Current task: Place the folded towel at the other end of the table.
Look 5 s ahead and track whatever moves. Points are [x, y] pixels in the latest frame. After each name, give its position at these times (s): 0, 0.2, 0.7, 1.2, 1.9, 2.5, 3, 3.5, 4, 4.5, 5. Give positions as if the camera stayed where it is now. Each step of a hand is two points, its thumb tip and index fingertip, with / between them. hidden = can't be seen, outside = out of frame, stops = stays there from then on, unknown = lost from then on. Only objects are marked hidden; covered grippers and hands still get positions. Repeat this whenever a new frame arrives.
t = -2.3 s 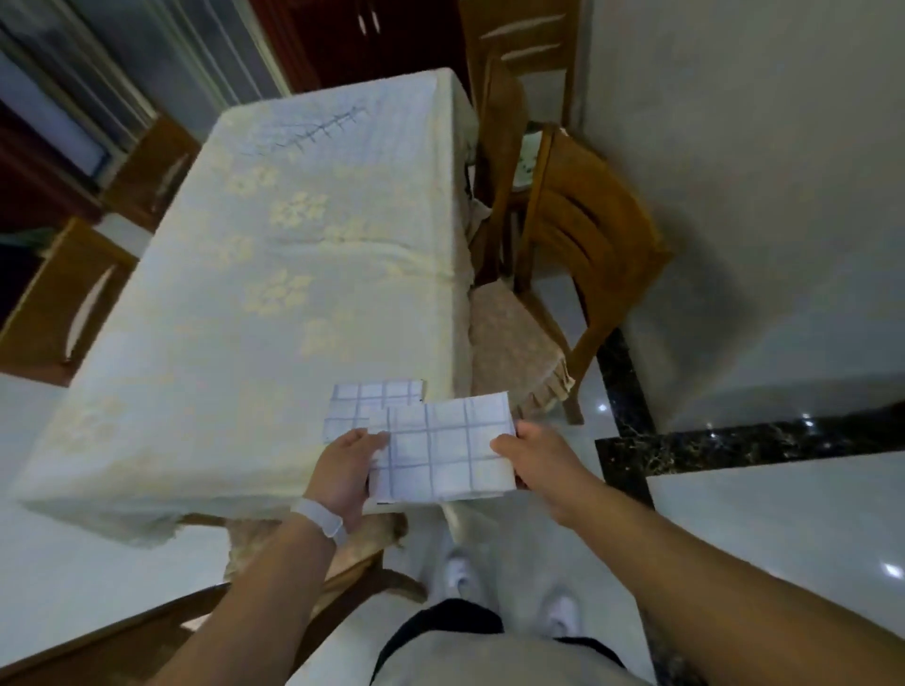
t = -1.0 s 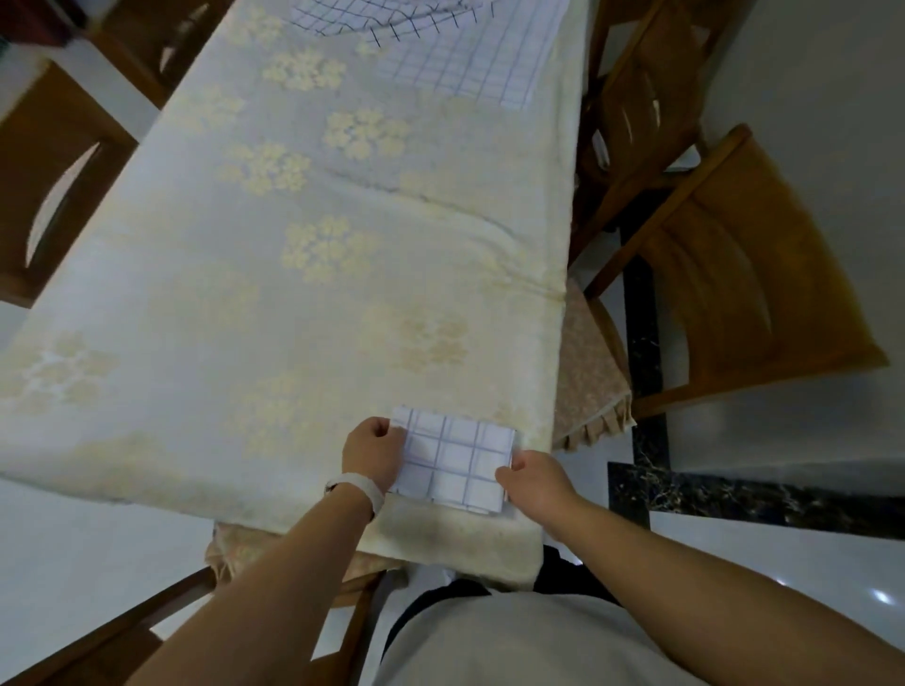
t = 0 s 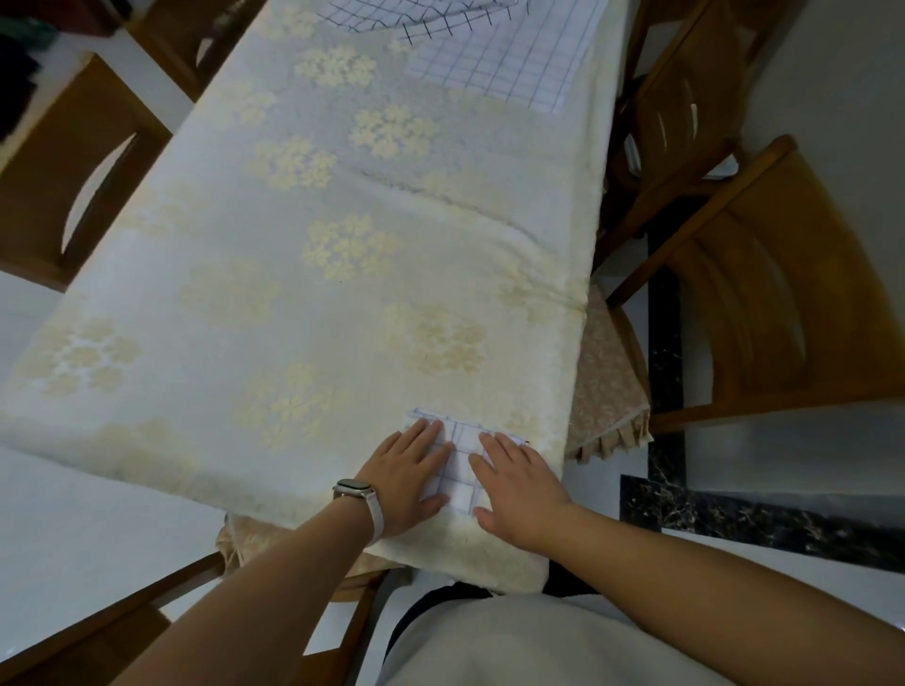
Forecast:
left hand: [449, 490]/[452, 434] [444, 489]/[442, 438] [383, 588]/[363, 548] outside outside outside outside outside outside outside outside
right hand: [473, 501]/[470, 445] [469, 498]/[467, 448] [418, 540]/[403, 501] outside outside outside outside outside outside outside outside

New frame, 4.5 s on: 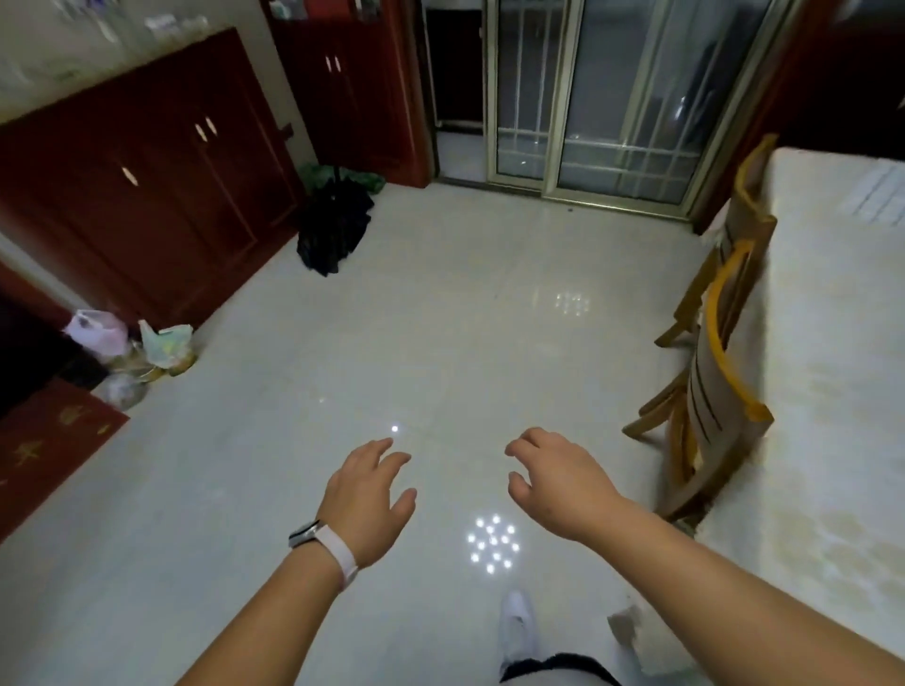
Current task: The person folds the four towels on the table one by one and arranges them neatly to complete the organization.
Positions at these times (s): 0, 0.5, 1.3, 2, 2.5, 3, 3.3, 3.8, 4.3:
left hand: [412, 485]/[406, 449] [478, 326]/[475, 303] [460, 201]/[463, 191] [595, 138]/[592, 146] [686, 120]/[693, 118] [707, 84]/[714, 91] [719, 79]/[732, 76] [787, 73]/[793, 87] [863, 94]/[872, 108]
right hand: [512, 469]/[506, 445] [550, 333]/[550, 321] [507, 212]/[516, 209] [629, 146]/[632, 149] [709, 116]/[714, 123] [730, 75]/[730, 100] [746, 77]/[755, 87] [812, 95]/[821, 103] [879, 124]/[888, 136]

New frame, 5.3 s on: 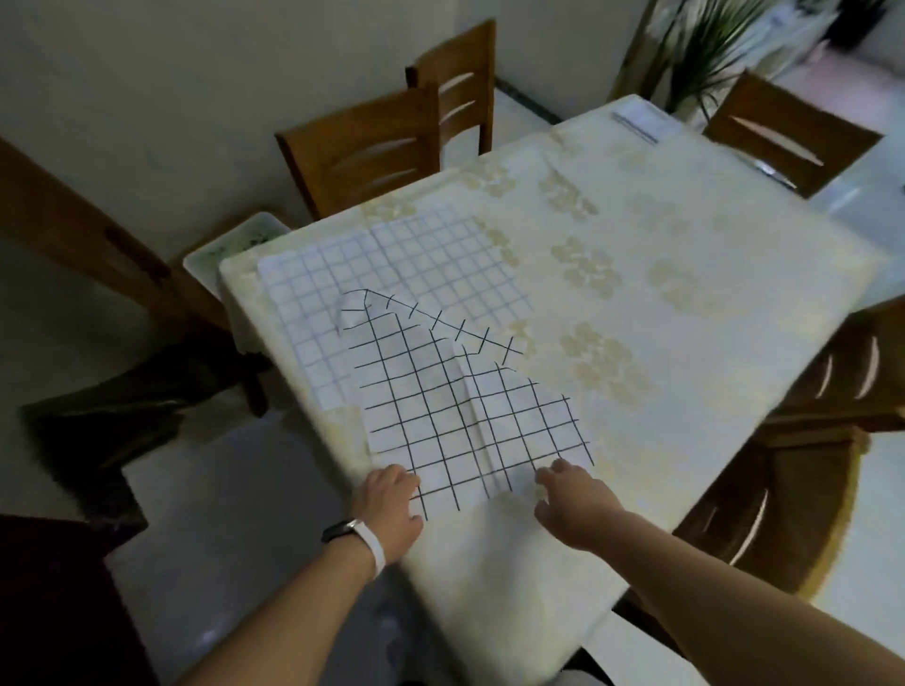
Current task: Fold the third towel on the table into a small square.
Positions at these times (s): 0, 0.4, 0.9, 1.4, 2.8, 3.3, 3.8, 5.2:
white towel with black grid lines: [455, 410] [455, 410] [453, 413] [445, 388] [481, 475] [491, 488] [488, 485] [473, 486]
left hand: [418, 518]/[417, 484] [413, 519]/[415, 507] [418, 498]/[420, 503] [415, 438]/[419, 442] [537, 633]/[533, 635] [512, 460]/[509, 467] [491, 410]/[507, 400] [516, 373]/[517, 364]
right hand: [541, 501]/[539, 479] [555, 477]/[545, 465] [551, 470]/[541, 460] [552, 453]/[547, 446] [649, 517]/[631, 511] [634, 530]/[621, 504] [556, 510]/[581, 481] [555, 427]/[579, 400]

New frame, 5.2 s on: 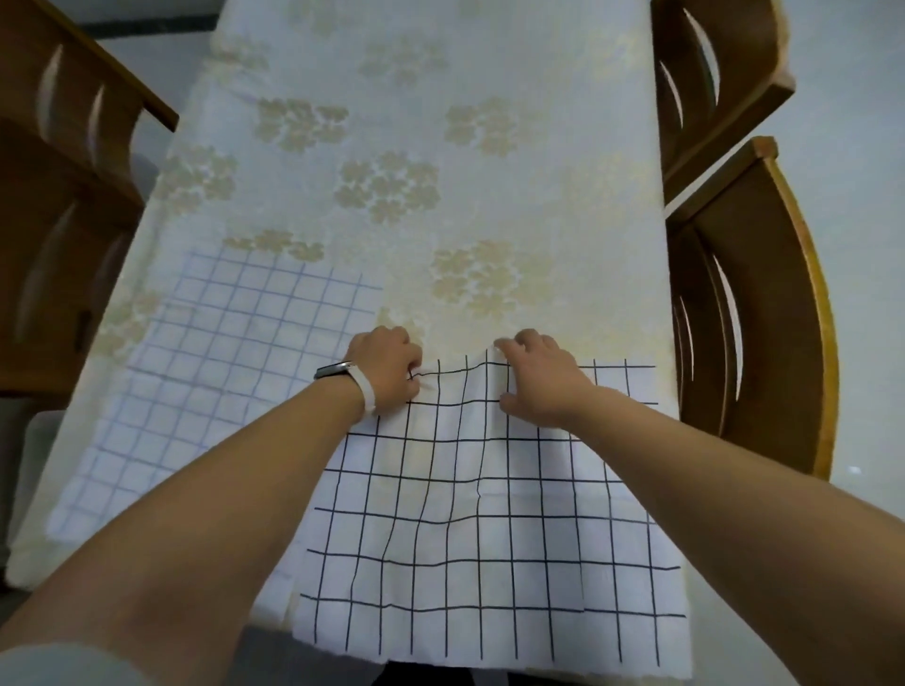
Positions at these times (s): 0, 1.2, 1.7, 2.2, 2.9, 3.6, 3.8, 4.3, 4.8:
white towel with black grid lines: [484, 502] [469, 479] [481, 483] [484, 478] [484, 478] [467, 475] [464, 493] [461, 548] [473, 521]
left hand: [422, 378]/[415, 365] [319, 335]/[317, 337] [432, 513]/[437, 506] [396, 479]/[404, 463] [396, 353]/[389, 327] [366, 331]/[361, 338] [351, 347]/[347, 354] [322, 497]/[316, 504] [343, 620]/[339, 622]
right hand: [503, 396]/[500, 343] [630, 352]/[625, 355] [598, 371]/[596, 369] [560, 369]/[558, 362] [505, 358]/[506, 323] [540, 340]/[537, 344] [571, 357]/[567, 362] [601, 492]/[604, 498] [595, 625]/[594, 600]

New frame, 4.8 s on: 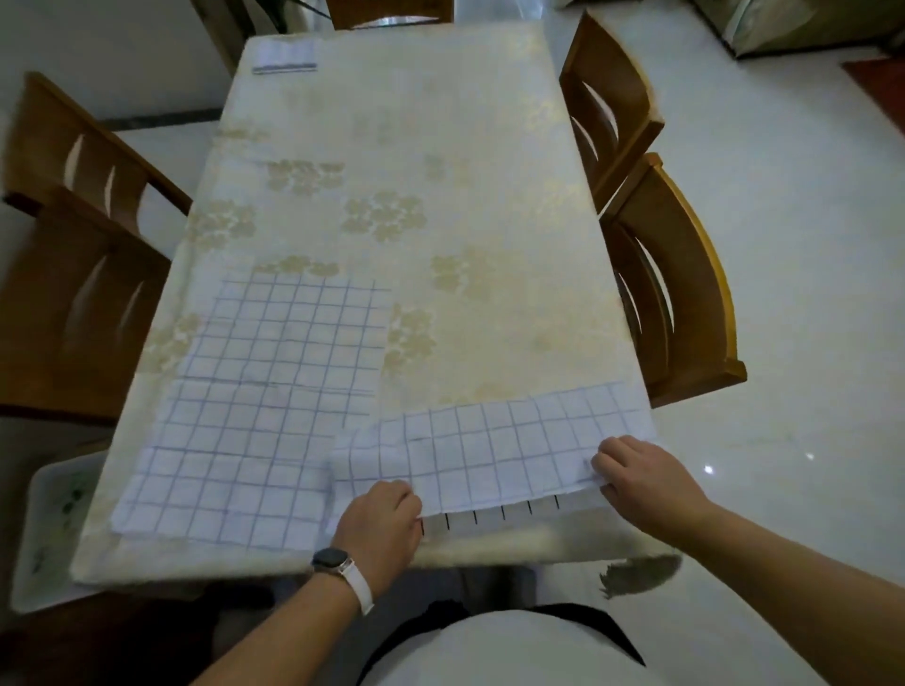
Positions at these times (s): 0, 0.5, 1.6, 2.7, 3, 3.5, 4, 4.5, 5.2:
white towel with black grid lines: [495, 455] [497, 468] [499, 471] [499, 471] [499, 471] [479, 487] [487, 469] [501, 457] [550, 452]
left hand: [410, 522]/[405, 530] [415, 566]/[415, 554] [465, 487]/[436, 425] [357, 462]/[348, 435] [338, 508]/[339, 495] [338, 510]/[321, 476] [335, 491]/[320, 512] [372, 466]/[364, 487] [584, 493]/[580, 500]
right hand: [604, 500]/[600, 478] [620, 520]/[615, 503] [492, 461]/[480, 409] [441, 471]/[423, 440] [358, 451]/[345, 431] [341, 441]/[339, 438] [355, 409]/[347, 409] [400, 378]/[398, 380] [605, 391]/[603, 389]

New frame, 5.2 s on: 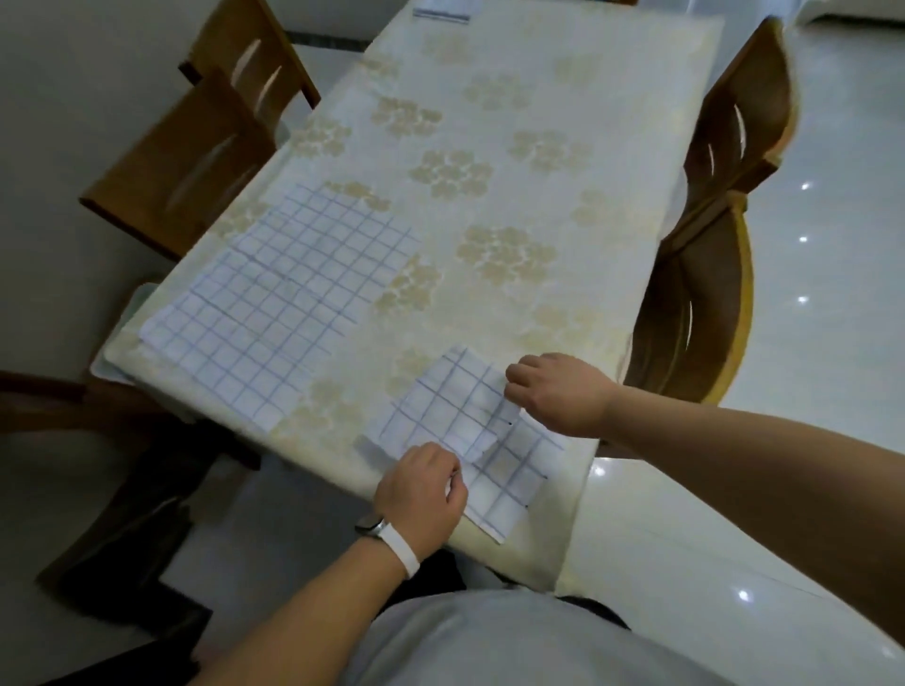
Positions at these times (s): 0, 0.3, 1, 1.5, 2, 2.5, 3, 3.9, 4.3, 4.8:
left hand: [456, 477]/[450, 482] [494, 514]/[493, 515] [515, 539]/[506, 530] [454, 451]/[448, 403] [451, 453]/[443, 401] [432, 488]/[474, 448] [444, 490]/[481, 454] [463, 381]/[464, 364] [457, 368]/[456, 367] [450, 366]/[454, 357]
right hand: [535, 402]/[531, 399] [571, 430]/[566, 426] [577, 449]/[565, 440] [506, 452]/[493, 415] [497, 446]/[499, 405] [454, 535]/[470, 488] [474, 525]/[484, 503] [528, 419]/[530, 398] [539, 411]/[535, 409] [530, 424]/[534, 424]

